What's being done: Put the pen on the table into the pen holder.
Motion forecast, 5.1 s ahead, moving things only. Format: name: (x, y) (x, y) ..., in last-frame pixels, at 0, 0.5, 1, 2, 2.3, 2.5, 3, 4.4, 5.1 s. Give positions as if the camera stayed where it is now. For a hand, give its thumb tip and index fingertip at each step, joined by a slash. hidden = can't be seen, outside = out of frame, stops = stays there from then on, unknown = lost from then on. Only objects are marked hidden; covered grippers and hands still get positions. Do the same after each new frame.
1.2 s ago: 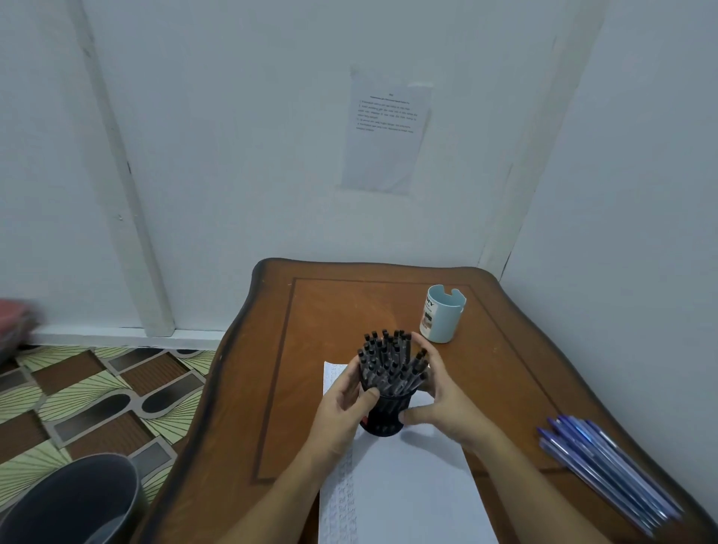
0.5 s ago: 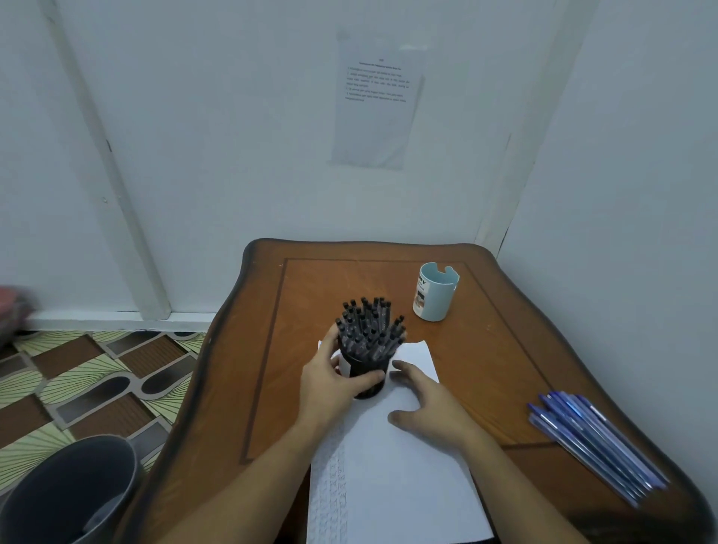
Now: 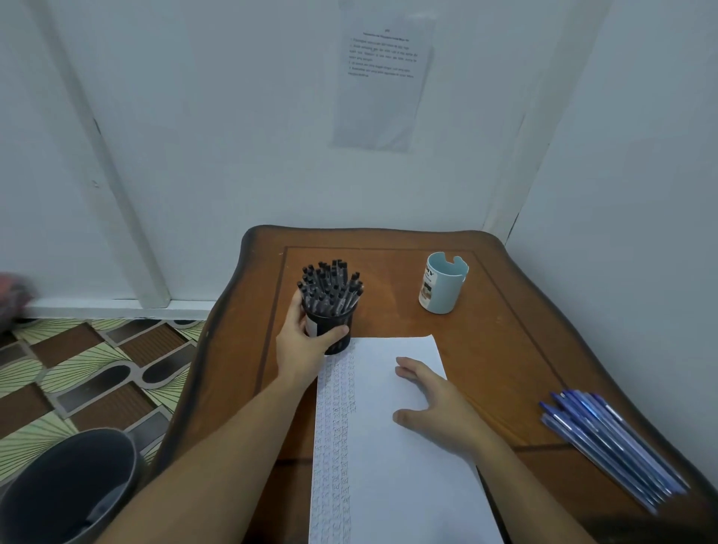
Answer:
light blue pen holder cup: (442, 283) (442, 283) (401, 341) (395, 380) (405, 395) (420, 407) (437, 420) stops
bunch of blue pens: (614, 448) (614, 448) (614, 448) (614, 448) (614, 448) (614, 448) (602, 444) (538, 420) (459, 339)
left hand: (348, 331)/(308, 288) (345, 330)/(303, 288) (347, 329)/(307, 288) (402, 374)/(378, 332) (412, 383)/(391, 340) (426, 395)/(403, 349) (441, 409)/(425, 363) (439, 405)/(421, 359) (438, 403)/(420, 358)
right hand: (396, 413)/(397, 358) (428, 294)/(488, 272) (384, 355)/(416, 312) (377, 399)/(411, 347) (420, 425)/(435, 357) (503, 427)/(517, 362) (569, 449)/(592, 390) (518, 429)/(523, 405) (436, 340)/(456, 305)

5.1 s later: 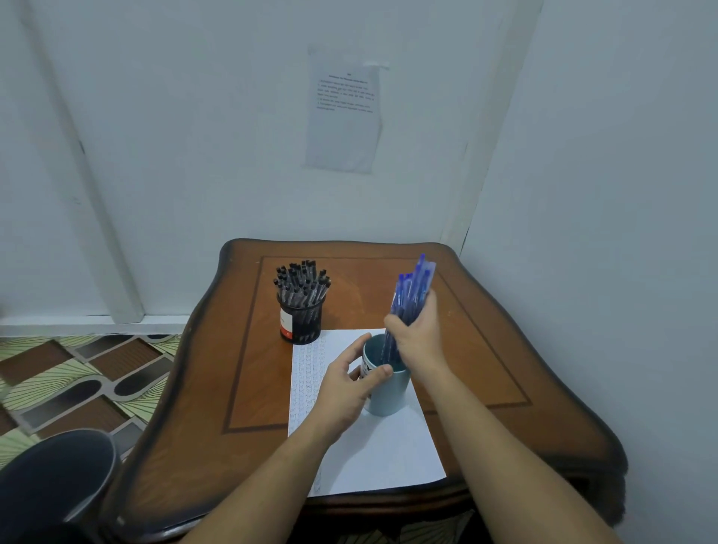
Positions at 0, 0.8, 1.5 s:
bunch of blue pens: (406, 314) (391, 353) (390, 345)
left hand: (389, 362)/(376, 331) (386, 368)/(376, 334) (370, 406)/(362, 346)
right hand: (388, 315)/(402, 287) (392, 366)/(382, 344) (384, 397)/(394, 359)

